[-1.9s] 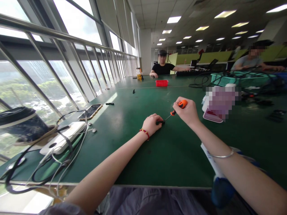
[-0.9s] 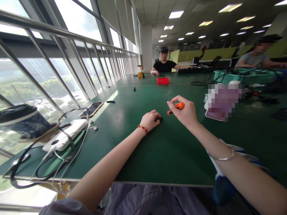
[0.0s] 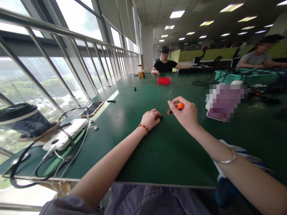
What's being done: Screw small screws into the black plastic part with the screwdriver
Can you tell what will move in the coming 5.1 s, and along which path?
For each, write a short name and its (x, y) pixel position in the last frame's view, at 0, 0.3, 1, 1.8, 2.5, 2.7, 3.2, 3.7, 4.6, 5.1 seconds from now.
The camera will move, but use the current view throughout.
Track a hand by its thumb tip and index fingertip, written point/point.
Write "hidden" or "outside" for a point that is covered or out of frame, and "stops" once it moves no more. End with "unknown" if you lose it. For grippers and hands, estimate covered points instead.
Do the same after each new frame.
right hand: (169, 104)/(173, 104) (170, 105)/(174, 100) (170, 106)/(173, 100) (169, 105)/(171, 106) (169, 104)/(174, 99) (171, 105)/(174, 98) (170, 105)/(175, 97) (171, 103)/(175, 97) (170, 103)/(173, 103) (169, 105)/(171, 105)

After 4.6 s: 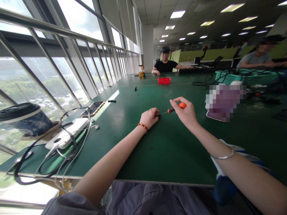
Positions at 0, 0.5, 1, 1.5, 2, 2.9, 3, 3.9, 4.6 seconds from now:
right hand: (170, 103)/(173, 103) (170, 105)/(172, 105) (170, 107)/(172, 101) (169, 106)/(173, 99) (170, 105)/(174, 99) (170, 104)/(174, 102) (171, 103)/(173, 104) (173, 105)/(173, 111) (171, 105)/(171, 111)

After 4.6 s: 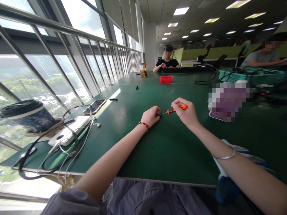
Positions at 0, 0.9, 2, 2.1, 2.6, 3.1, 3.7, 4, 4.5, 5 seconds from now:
right hand: (173, 104)/(173, 109) (169, 106)/(171, 106) (169, 108)/(173, 99) (169, 107)/(171, 103) (169, 106)/(171, 104) (170, 107)/(173, 99) (167, 109)/(171, 99) (168, 109)/(171, 98) (168, 109)/(171, 98) (166, 109)/(169, 101)

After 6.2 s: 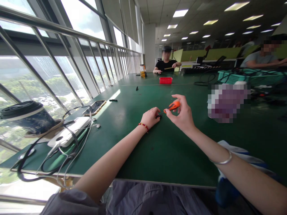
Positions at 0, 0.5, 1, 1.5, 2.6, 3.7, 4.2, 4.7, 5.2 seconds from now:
orange and black screwdriver: (170, 108) (172, 113) (171, 112) (168, 113) (168, 115) (168, 115) (168, 114) (207, 94) (192, 94)
left hand: (158, 118)/(159, 114) (158, 118)/(160, 114) (159, 116)/(162, 112) (164, 118)/(163, 117) (161, 119)/(163, 119) (163, 117)/(163, 116) (163, 119)/(164, 118) stops
right hand: (167, 110)/(171, 99) (167, 109)/(167, 108) (167, 115)/(167, 113) (166, 117)/(165, 115) (165, 119)/(165, 117) (165, 119)/(165, 118) (166, 118)/(165, 116) (201, 97)/(204, 89) (189, 95)/(191, 93)

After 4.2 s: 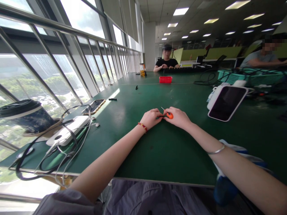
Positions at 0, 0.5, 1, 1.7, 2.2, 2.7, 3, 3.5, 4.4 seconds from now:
orange and black screwdriver: (168, 113) (206, 94) (192, 93) (179, 107) (179, 107) (178, 107) (176, 108) (175, 105) (173, 104)
right hand: (166, 117)/(165, 116) (200, 96)/(203, 88) (189, 94)/(191, 92) (178, 100)/(182, 107) (177, 101)/(181, 106) (174, 101)/(177, 101) (172, 106)/(176, 97) (172, 105)/(177, 97) (169, 108)/(175, 98)

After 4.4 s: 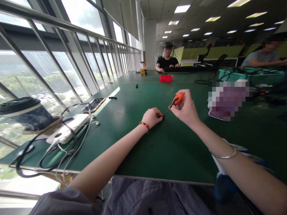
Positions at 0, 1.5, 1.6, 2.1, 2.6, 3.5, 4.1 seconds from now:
orange and black screwdriver: (174, 102) (176, 109) (178, 107) (173, 109) (171, 112) (167, 110) (176, 104)
left hand: (162, 118)/(163, 118) (161, 116)/(162, 117) (160, 116)/(161, 116) (150, 107)/(151, 107) (148, 106)/(149, 106) (160, 112)/(162, 111) (159, 116)/(159, 116)
right hand: (170, 106)/(176, 97) (170, 106)/(170, 110) (171, 106)/(170, 110) (170, 112)/(168, 111) (166, 116)/(165, 113) (164, 114)/(162, 111) (170, 107)/(170, 107)

